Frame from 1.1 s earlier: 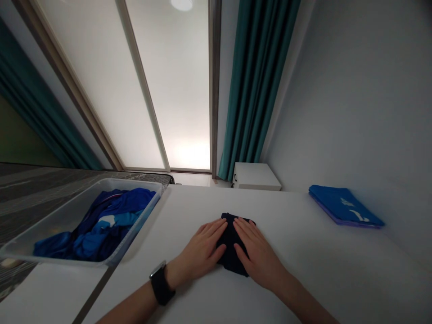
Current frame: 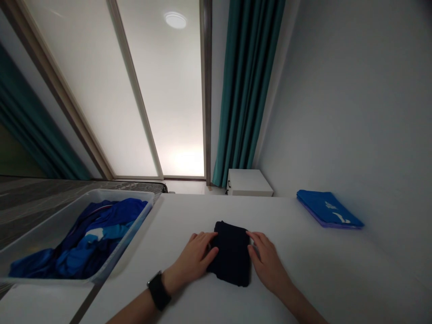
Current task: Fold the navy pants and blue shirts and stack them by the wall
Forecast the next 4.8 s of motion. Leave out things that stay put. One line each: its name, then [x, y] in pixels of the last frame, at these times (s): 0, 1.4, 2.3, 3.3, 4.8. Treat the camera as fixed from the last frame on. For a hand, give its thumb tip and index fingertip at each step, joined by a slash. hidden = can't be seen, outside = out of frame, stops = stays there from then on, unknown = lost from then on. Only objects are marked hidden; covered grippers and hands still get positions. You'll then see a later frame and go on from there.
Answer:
navy pants: [230, 254] [239, 263] [225, 261] [227, 264] [241, 261]
left hand: [216, 248]/[219, 237] [215, 263]/[217, 241] [209, 258]/[214, 262] [213, 243]/[211, 247] [216, 258]/[225, 250]
right hand: [250, 245]/[245, 234] [240, 254]/[238, 251] [235, 289]/[224, 278] [229, 246]/[227, 237] [257, 244]/[250, 238]

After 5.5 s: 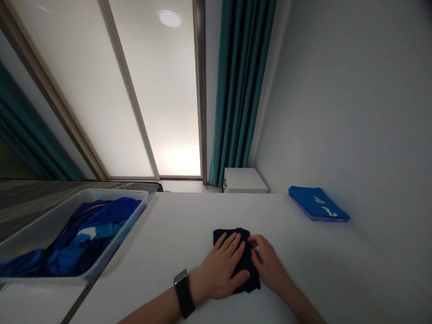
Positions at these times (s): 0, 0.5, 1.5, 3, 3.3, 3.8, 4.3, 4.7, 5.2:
navy pants: [240, 259] [230, 259] [237, 259] [242, 264] [241, 265] [237, 263] [237, 261] [249, 257] [286, 254]
left hand: [247, 276]/[249, 246] [215, 265]/[219, 240] [229, 250]/[224, 228] [238, 283]/[237, 236] [239, 286]/[238, 238] [240, 289]/[237, 234] [227, 279]/[229, 237] [241, 281]/[237, 238] [284, 273]/[273, 237]
right hand: [255, 251]/[248, 244] [238, 255]/[232, 237] [255, 256]/[250, 240] [257, 243]/[261, 252] [255, 243]/[251, 242] [239, 264]/[241, 243] [242, 261]/[243, 238] [255, 251]/[253, 233] [298, 249]/[290, 232]

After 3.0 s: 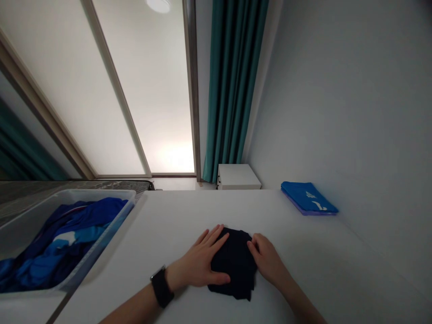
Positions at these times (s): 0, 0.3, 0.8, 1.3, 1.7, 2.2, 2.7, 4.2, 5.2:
navy pants: [234, 263] [234, 264] [229, 262] [230, 260] [242, 254] [281, 250] [315, 251] [346, 224] [340, 225]
left hand: [230, 283]/[229, 234] [231, 287]/[231, 236] [232, 289]/[230, 232] [219, 280]/[222, 235] [233, 280]/[230, 236] [276, 270]/[266, 233] [292, 263]/[292, 234] [329, 238]/[324, 219] [329, 238]/[325, 220]
right hand: [250, 240]/[254, 249] [248, 241]/[243, 240] [232, 262]/[234, 240] [235, 260]/[236, 236] [248, 249]/[246, 230] [291, 245]/[283, 227] [323, 244]/[308, 229] [343, 238]/[342, 223] [344, 224]/[338, 216]

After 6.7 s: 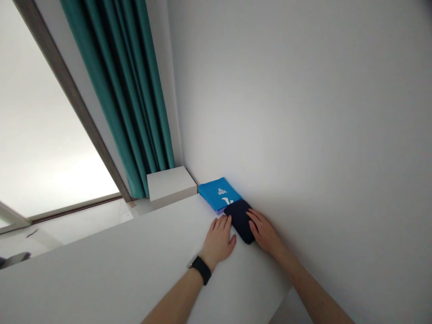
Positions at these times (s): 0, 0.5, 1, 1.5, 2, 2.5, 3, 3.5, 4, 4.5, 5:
left hand: [234, 235]/[232, 217] [235, 235]/[232, 217] [233, 234]/[233, 219] [232, 236]/[237, 222] [217, 233]/[221, 234] [143, 265]/[149, 264] outside outside outside unknown
right hand: [250, 220]/[245, 212] [244, 225]/[243, 212] [239, 215]/[237, 204] [235, 213]/[235, 203] [228, 230]/[223, 214] [163, 258]/[156, 237] outside/[84, 308] outside outside outside outside

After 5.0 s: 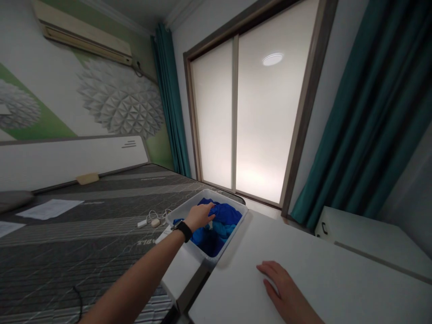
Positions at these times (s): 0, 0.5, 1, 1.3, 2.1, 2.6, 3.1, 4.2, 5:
blue shirt with white print: [226, 215] [226, 215] [226, 215] [226, 215] [217, 210] [219, 214] [256, 214] [342, 300] [334, 285]
left hand: [214, 217]/[214, 208] [215, 208]/[214, 210] [216, 215]/[216, 215] [216, 206]/[216, 208] [204, 216]/[207, 212] [219, 203]/[227, 201] [245, 227]/[245, 215] [288, 236]/[284, 245] [320, 291]/[323, 282]
right hand: [266, 280]/[257, 269] [275, 284]/[263, 275] [275, 284]/[264, 277] [250, 249]/[241, 243] [228, 208]/[220, 207] unknown

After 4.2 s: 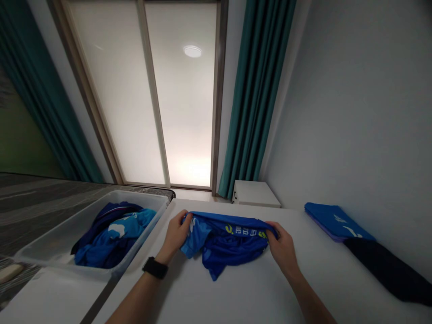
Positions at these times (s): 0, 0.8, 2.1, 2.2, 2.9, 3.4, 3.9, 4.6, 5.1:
left hand: [192, 213]/[191, 222] [216, 243]/[219, 236] [217, 230]/[213, 243] [213, 226]/[210, 238] [193, 212]/[192, 218] [195, 219]/[194, 216] [222, 245]/[227, 243] [219, 236]/[220, 238] [233, 257]/[234, 239]
right hand: [266, 228]/[263, 224] [242, 259]/[238, 240] [257, 229]/[256, 229] [252, 235]/[251, 228] [273, 225]/[270, 221] [242, 255]/[237, 239] [244, 247]/[238, 250] [233, 244]/[237, 252] [236, 243]/[229, 242]

